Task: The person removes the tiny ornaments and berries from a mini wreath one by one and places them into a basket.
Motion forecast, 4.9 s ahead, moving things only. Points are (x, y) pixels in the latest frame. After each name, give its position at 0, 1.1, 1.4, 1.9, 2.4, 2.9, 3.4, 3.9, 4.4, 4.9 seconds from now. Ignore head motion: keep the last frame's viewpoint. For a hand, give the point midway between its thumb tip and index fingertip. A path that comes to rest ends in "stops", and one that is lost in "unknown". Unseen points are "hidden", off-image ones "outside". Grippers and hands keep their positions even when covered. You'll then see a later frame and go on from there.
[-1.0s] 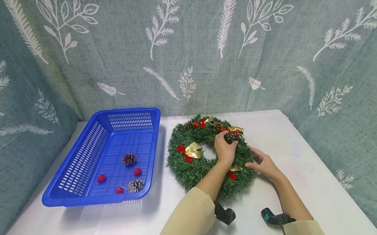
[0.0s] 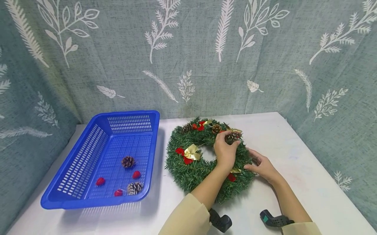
white-tipped pine cone: (233, 138) (229, 141) (230, 144) (219, 156) (194, 157) (165, 152) (138, 149) (118, 150) (118, 151) (111, 176)
left hand: (231, 134) (228, 138) (230, 142) (220, 155) (194, 156) (164, 149) (138, 145) (117, 146) (116, 146) (107, 142)

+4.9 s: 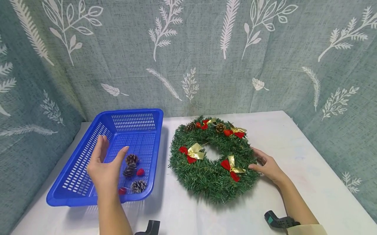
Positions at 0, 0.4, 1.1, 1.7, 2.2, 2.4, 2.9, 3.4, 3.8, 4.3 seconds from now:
left hand: (110, 140) (115, 138) (137, 137) (163, 132) (185, 112) (196, 107) (214, 109) (222, 116) (222, 123) (222, 132)

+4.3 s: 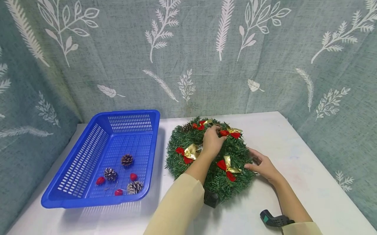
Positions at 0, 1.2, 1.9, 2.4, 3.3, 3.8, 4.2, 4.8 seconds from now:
small red berry ornament: (224, 133) (224, 133) (221, 128) (220, 130) (212, 137) (204, 146) (193, 154) (175, 151)
left hand: (219, 132) (220, 132) (218, 126) (217, 128) (210, 137) (203, 147) (192, 154) (173, 151)

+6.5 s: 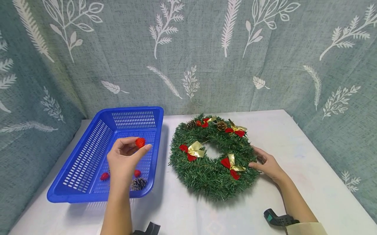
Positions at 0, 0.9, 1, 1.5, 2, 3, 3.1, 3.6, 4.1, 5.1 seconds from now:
small red berry ornament: (140, 142) (132, 140) (133, 140) (131, 176) stops
left hand: (139, 142) (131, 138) (131, 137) (130, 134) (133, 133) (166, 114) (168, 108) (179, 97) (184, 107) (188, 120)

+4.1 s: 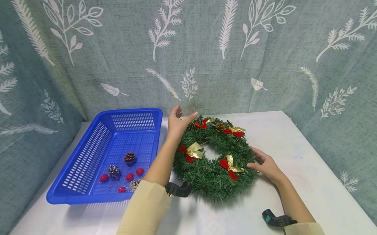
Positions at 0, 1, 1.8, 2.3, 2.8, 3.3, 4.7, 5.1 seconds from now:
white-tipped pine cone: (190, 126) (188, 125) (189, 126) (187, 124) (188, 123) (185, 120) (187, 141) (180, 149)
left hand: (182, 108) (187, 122) (189, 124) (188, 121) (188, 119) (186, 115) (189, 136) (182, 142)

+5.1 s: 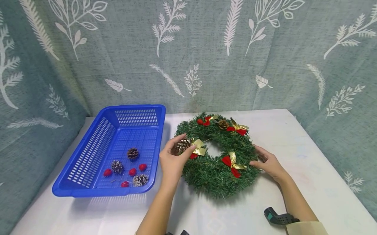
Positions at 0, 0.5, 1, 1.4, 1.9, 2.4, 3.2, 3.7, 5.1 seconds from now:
white-tipped pine cone: (183, 146) (173, 150) (164, 144) (161, 143) (155, 143) (139, 141) (123, 140) (145, 160) (145, 160)
left hand: (186, 139) (176, 143) (167, 140) (163, 139) (157, 138) (142, 137) (125, 135) (124, 133) (176, 129)

